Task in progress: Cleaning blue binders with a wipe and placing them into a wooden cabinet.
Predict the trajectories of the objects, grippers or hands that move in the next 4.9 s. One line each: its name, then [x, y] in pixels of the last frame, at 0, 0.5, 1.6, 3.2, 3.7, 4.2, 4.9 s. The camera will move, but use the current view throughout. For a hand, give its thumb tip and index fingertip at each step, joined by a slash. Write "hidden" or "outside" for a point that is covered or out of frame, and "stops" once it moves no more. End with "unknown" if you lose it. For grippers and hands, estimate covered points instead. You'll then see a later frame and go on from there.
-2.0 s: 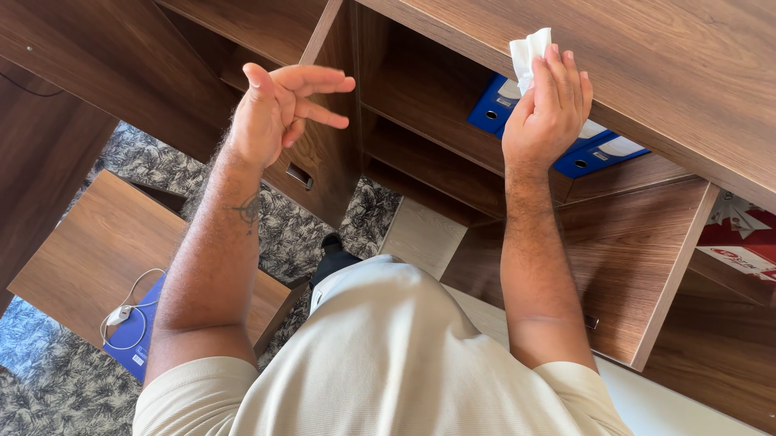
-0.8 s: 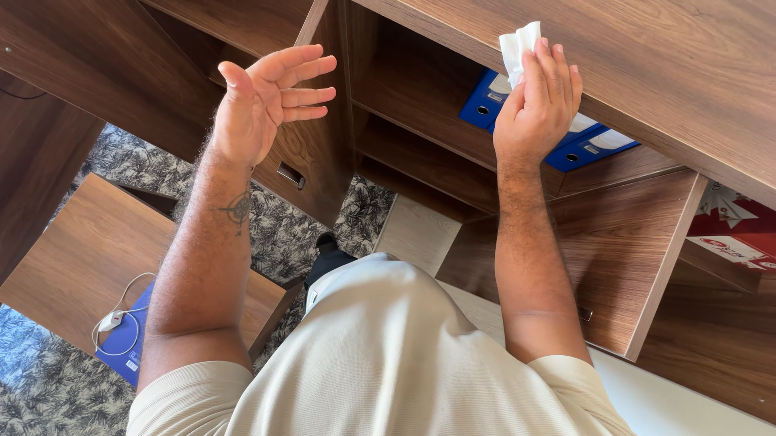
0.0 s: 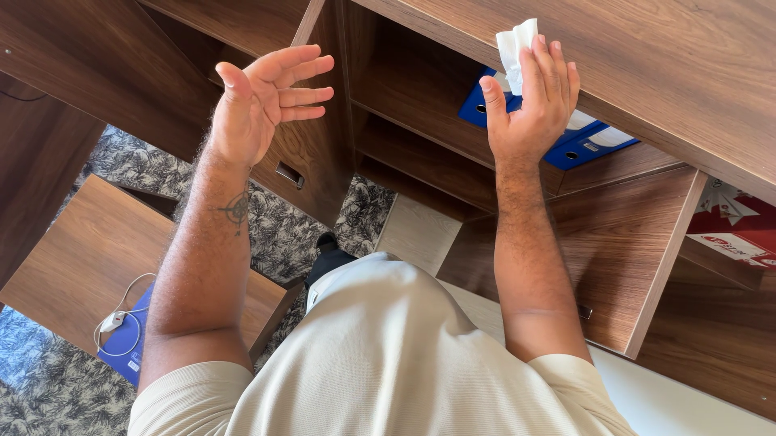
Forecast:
white wipe: [515, 51] [515, 51] [518, 47] outside hidden hidden outside
left hand: [219, 73]/[310, 50] [218, 72]/[311, 50] [236, 81]/[318, 63] [411, 246]/[417, 211] [410, 217]/[426, 196] [384, 227]/[406, 208] [402, 206]/[425, 173]
right hand: [485, 78]/[523, 48] [485, 79]/[523, 48] [526, 75]/[527, 46] outside unknown

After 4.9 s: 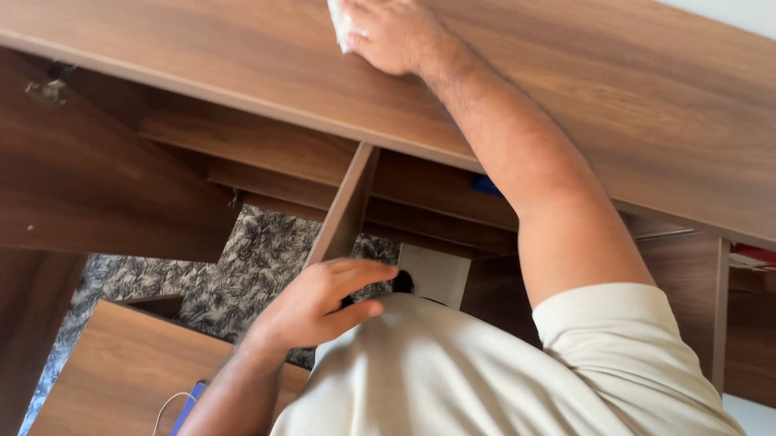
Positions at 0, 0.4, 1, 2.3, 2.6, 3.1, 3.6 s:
white wipe: [342, 24] outside outside [723, 35] [545, 52] [736, 122] [596, 122]
left hand: [378, 313]/[392, 273] [375, 293]/[395, 246] [462, 75]/[466, 20] outside outside [508, 13]/outside [486, 30]/outside
right hand: [349, 39]/[347, 14] outside outside [720, 50]/[729, 38] [544, 87]/[569, 23] [739, 122]/[735, 117] [602, 141]/[627, 110]

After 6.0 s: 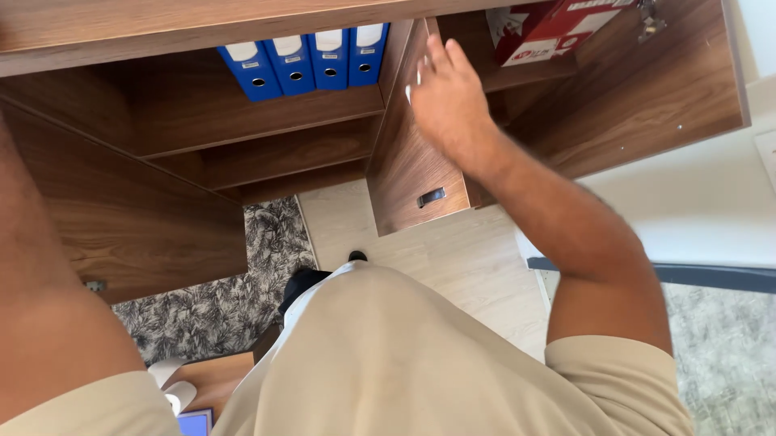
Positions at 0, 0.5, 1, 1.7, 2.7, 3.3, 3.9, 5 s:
white wipe: [412, 87] [380, 161] [359, 257] [394, 267] [402, 299] [345, 367] outside outside
white toilet paper roll: [177, 395] [177, 395] [177, 395] [177, 395] [177, 395] [177, 395] [177, 395] [240, 406]
right hand: [421, 102]/[422, 90] [378, 175]/[368, 164] [341, 268]/[327, 267] [410, 313]/[395, 301] [654, 180]/[657, 176] [401, 374]/[390, 362] outside outside/[243, 422]

